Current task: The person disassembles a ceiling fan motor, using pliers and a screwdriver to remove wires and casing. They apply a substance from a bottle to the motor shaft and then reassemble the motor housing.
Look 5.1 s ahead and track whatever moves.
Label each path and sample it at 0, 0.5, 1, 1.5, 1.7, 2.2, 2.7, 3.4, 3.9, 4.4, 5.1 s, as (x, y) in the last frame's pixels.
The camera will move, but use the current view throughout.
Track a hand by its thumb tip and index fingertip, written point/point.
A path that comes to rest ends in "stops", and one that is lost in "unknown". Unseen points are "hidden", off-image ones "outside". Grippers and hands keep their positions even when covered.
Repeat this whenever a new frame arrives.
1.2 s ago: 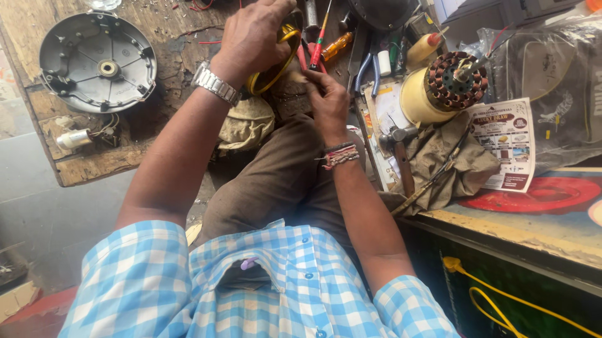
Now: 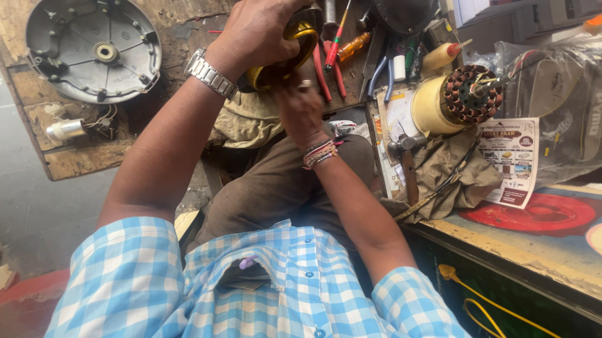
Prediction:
left hand: (292, 44)/outside (293, 45)/outside (300, 47)/(317, 4) (302, 45)/(319, 3) (301, 44)/(316, 1) (306, 45)/outside (306, 40)/outside (311, 26)/outside (307, 29)/outside (294, 36)/outside (292, 36)/outside
right hand: (281, 94)/(273, 76) (270, 102)/(264, 84) (296, 93)/(283, 73) (291, 95)/(280, 76) (283, 105)/(268, 84) (294, 94)/(283, 74) (262, 82)/(267, 77) (277, 92)/(268, 76) (286, 94)/(272, 76) (268, 97)/(262, 81) (260, 88)/(254, 76)

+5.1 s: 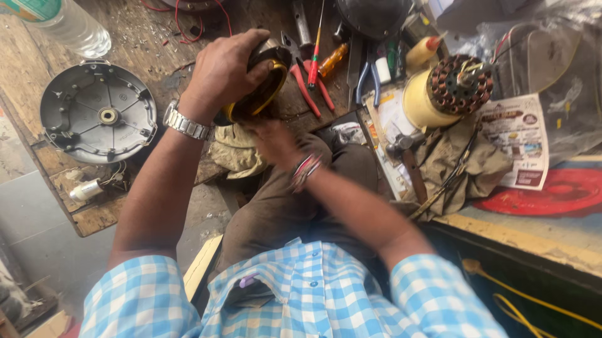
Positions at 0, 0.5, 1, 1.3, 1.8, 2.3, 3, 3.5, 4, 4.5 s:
left hand: (269, 66)/(266, 33) (273, 60)/(257, 19) (279, 59)/(275, 19) (273, 62)/(271, 21) (278, 63)/(279, 26) (276, 67)/(277, 29) (271, 72)/(255, 33) (266, 78)/(254, 39) (271, 58)/(261, 26) (270, 56)/(261, 25)
right hand: (252, 117)/(245, 106) (247, 128)/(245, 116) (273, 103)/(267, 86) (274, 111)/(270, 100) (272, 113)/(262, 97) (277, 119)/(264, 101) (241, 124)/(241, 115) (243, 127)/(238, 119) (267, 117)/(252, 104) (279, 105)/(268, 93)

